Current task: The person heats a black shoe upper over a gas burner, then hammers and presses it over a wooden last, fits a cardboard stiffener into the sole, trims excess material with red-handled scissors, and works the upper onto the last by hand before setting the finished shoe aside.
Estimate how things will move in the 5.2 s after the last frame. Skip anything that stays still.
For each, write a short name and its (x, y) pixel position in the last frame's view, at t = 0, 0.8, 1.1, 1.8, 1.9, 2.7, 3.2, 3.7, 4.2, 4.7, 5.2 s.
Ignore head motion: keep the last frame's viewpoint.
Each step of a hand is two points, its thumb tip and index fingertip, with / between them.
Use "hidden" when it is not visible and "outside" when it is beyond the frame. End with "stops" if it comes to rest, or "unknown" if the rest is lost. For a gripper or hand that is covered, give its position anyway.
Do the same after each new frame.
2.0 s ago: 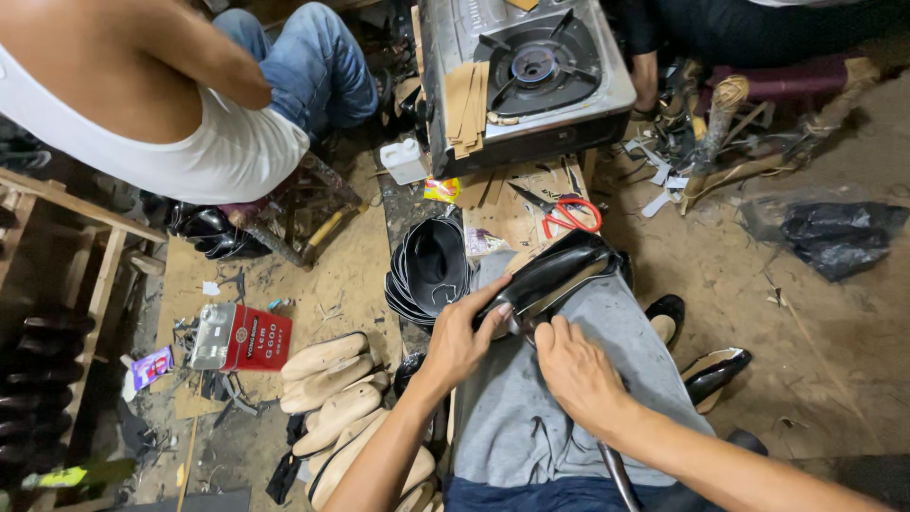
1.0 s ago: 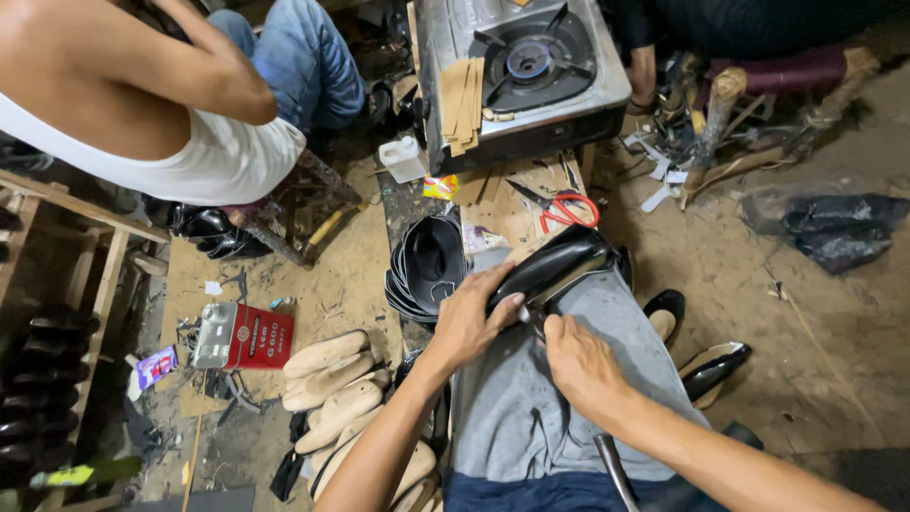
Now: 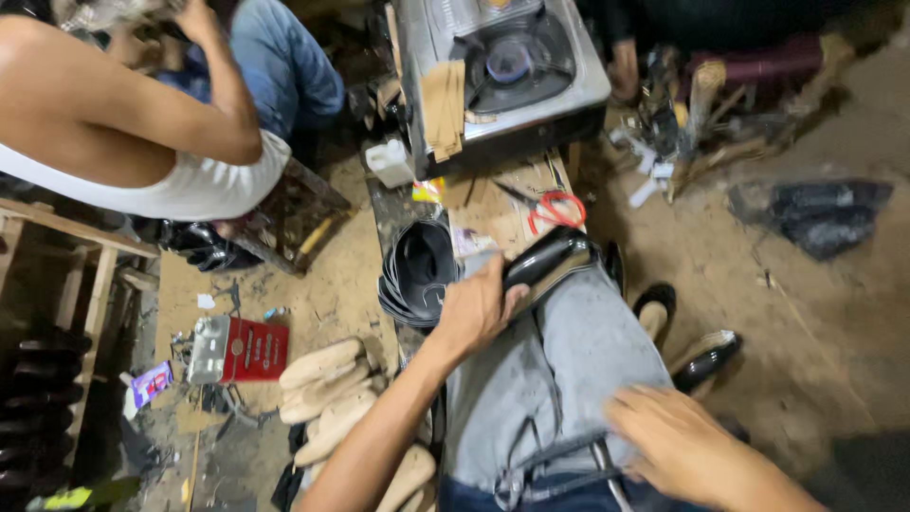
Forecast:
black shoe on wooden last: (546, 262) (564, 291) (568, 283) (565, 285) (566, 276) (547, 292) (559, 283) (547, 267) (549, 266) (546, 266) (576, 329)
black-handled cobbler's hammer: (611, 476) (755, 414) (605, 355) (557, 344) (546, 333) (626, 276) (541, 353) (609, 312) (549, 328) (578, 313) (653, 398)
left hand: (525, 287)/(498, 266) (532, 334)/(527, 304) (532, 337)/(522, 305) (527, 332)/(517, 303) (525, 333)/(513, 296) (523, 332)/(521, 308) (523, 332)/(515, 307) (509, 319)/(500, 266) (510, 323)/(501, 268) (507, 320)/(499, 268) (498, 352)/(522, 329)
right hand: (627, 464)/(603, 411) (715, 429)/(709, 370) (590, 372)/(592, 354) (567, 365)/(582, 356) (570, 360)/(580, 340) (630, 307)/(642, 291) (549, 364)/(565, 345) (600, 340)/(605, 332) (559, 356)/(565, 337) (584, 357)/(592, 336) (678, 347)/(674, 313)

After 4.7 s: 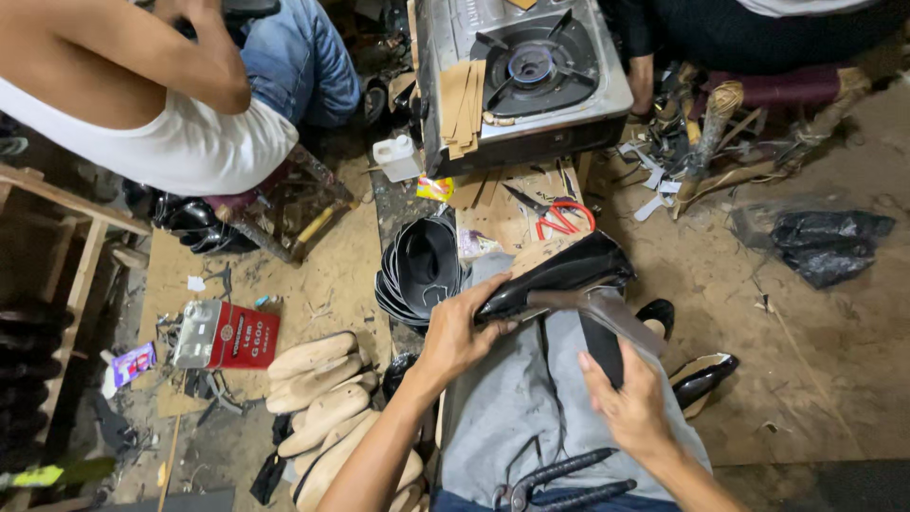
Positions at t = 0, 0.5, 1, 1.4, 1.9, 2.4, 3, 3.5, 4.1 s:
black shoe on wooden last: (555, 274) (580, 340) (496, 294) (504, 286) (534, 332) (534, 338) (569, 261) (563, 23) (552, 21)
black-handled cobbler's hammer: (601, 327) (701, 441) stops
left hand: (510, 326)/(506, 273) (499, 358)/(526, 336) (462, 295)/(542, 307) (458, 285)/(540, 289) (480, 313)/(562, 312) (537, 374)/(470, 314) (516, 276)/(490, 230) (508, 297)/(516, 283) (508, 298)/(518, 285)
right hand: (585, 369)/(594, 348) (680, 366)/(678, 331) (564, 393)/(557, 360) (604, 381)/(592, 373) (571, 388)/(585, 341) (570, 362)/(566, 321) (619, 271)/(543, 278) (547, 65)/(593, 31) (567, 69)/outside

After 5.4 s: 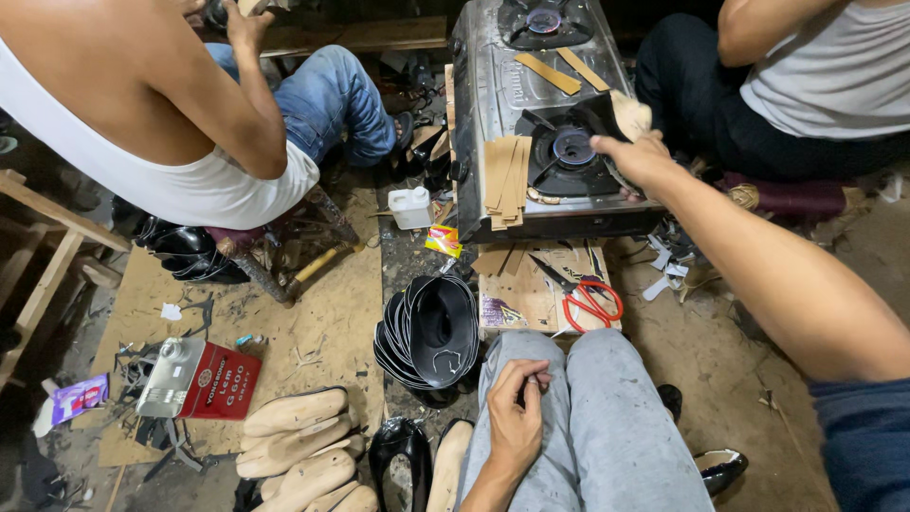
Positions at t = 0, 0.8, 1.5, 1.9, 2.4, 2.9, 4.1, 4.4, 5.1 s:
black shoe on wooden last: (620, 125) (617, 129) (580, 388) (603, 381) (586, 397) (595, 396) (597, 400) (587, 413) (584, 413)
left hand: (533, 378)/(547, 366) (530, 381)/(543, 368) (625, 391)/(568, 299) (634, 430)/(587, 322) (609, 408)/(612, 338) (622, 380)/(620, 358) (612, 439)/(591, 332) (604, 447)/(626, 357) (591, 425)/(570, 346)
right hand: (591, 141)/(627, 150) (593, 165)/(623, 151) (612, 474)/(592, 470) outside (681, 389)/(648, 359) (661, 379)/(625, 360) (626, 395)/(607, 367) (653, 397)/(648, 344) outside

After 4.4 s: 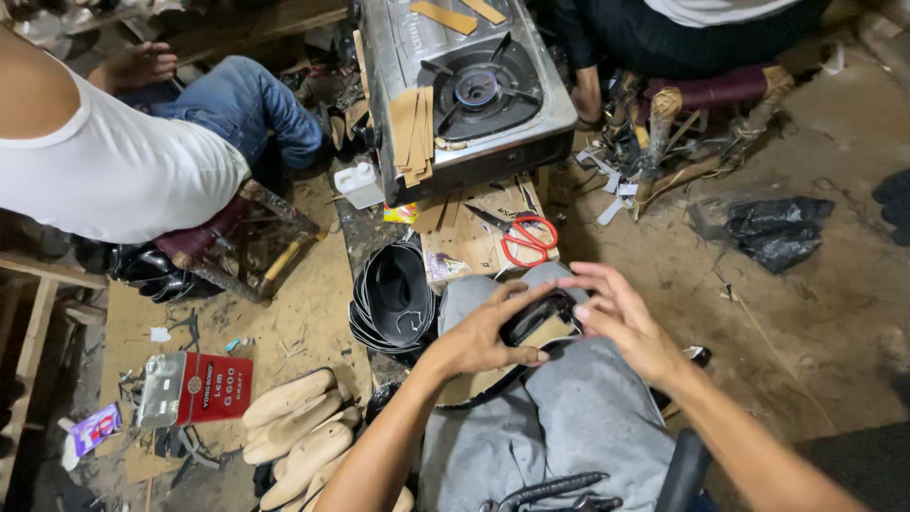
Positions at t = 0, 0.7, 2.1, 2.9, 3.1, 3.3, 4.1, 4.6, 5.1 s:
black shoe on wooden last: (523, 338) (499, 336) (556, 304) (553, 354) (550, 354) (538, 360) (525, 374) stops
black-handled lasting pliers: (547, 496) (547, 496) (606, 291) (621, 327) (622, 322) (590, 314) (582, 299) (602, 305) (575, 455)
black-handled cobbler's hammer: (684, 472) (684, 472) (684, 472) (684, 472) (684, 472) (684, 472) (684, 472) (684, 472) (647, 488)
left hand: (543, 366)/(552, 281) (513, 346)/(471, 279) (567, 315)/(555, 279) (560, 309)/(573, 276) (554, 309)/(566, 277) (550, 307)/(554, 271) (547, 304)/(559, 274) (547, 307)/(554, 288) (550, 309)/(551, 290)
right hand: (577, 311)/(570, 264) (553, 470)/(545, 452) (581, 311)/(598, 299) (636, 370)/(636, 351) (641, 366)/(624, 340) (605, 352)/(607, 333) (590, 339)/(596, 320) (588, 346)/(610, 361) (565, 511)/(558, 483)

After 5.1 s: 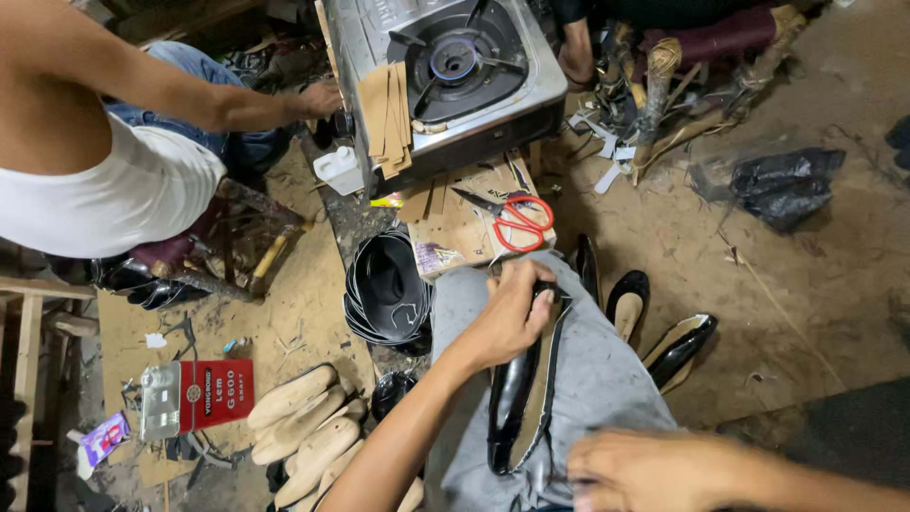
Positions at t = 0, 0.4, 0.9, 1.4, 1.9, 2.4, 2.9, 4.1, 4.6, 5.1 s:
black shoe on wooden last: (523, 373) (530, 377) (525, 365) (517, 366) (511, 365) (515, 364) (512, 364) (555, 288) (544, 289) (514, 303)
black-handled lasting pliers: (583, 491) outside stops
black-handled cobbler's hammer: (667, 505) (643, 506) (826, 350) (694, 399) (589, 351) (754, 408) (609, 346) (669, 320) (625, 307) (668, 354)
left hand: (549, 298)/(549, 277) (563, 353)/(521, 274) (562, 354)/(544, 276) (551, 353)/(533, 282) (549, 347)/(529, 282) (547, 346)/(531, 278) (548, 344)/(533, 273) (545, 324)/(554, 254) (538, 331)/(542, 253) (537, 322)/(530, 239)
right hand: outside/(567, 481) (640, 475)/(636, 440) (745, 379)/(745, 382) (609, 362)/(618, 339) (601, 362)/(613, 328) (670, 365)/(669, 341) (603, 348)/(607, 336) (631, 316)/(643, 294) (616, 313)/(627, 284) (647, 362)/(646, 357)

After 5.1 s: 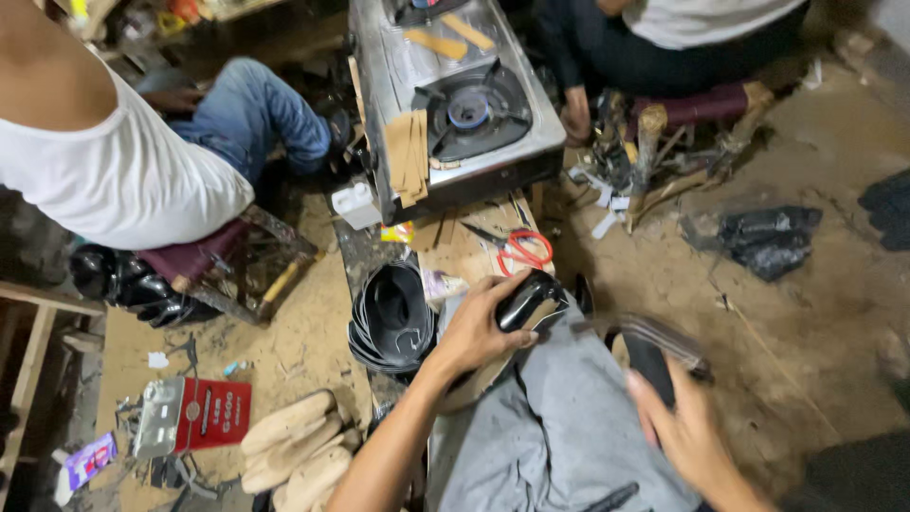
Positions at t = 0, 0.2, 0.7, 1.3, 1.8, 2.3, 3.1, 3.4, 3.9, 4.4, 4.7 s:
black shoe on wooden last: (515, 324) (502, 293) (520, 341) (488, 331) (471, 348) (471, 344) (481, 375) (485, 374) (486, 379) stops
black-handled lasting pliers: (611, 501) (611, 501) outside (515, 440) (471, 472) (510, 428) (458, 404) (459, 414) (480, 421) (490, 437) (488, 441)
black-handled cobbler's hammer: (651, 356) (655, 483) outside stops
left hand: (535, 343)/(531, 266) (524, 330)/(491, 245) (520, 367)/(491, 290) (492, 335)/(461, 282) (414, 300)/(459, 323) (421, 290)/(455, 321) (448, 365)/(467, 352) (455, 387)/(461, 357) (459, 394)/(466, 362) (457, 406)/(467, 366) (455, 411)/(464, 371)
right hand: (641, 390)/(639, 387) (678, 467)/(673, 446) outside/(582, 506) (555, 426)/(530, 426) (543, 445)/(526, 442) (531, 396)/(523, 403) (525, 423)/(533, 405) (518, 422)/(515, 408) (511, 432)/(515, 421) (496, 449)/(506, 430) (486, 453)/(502, 434)

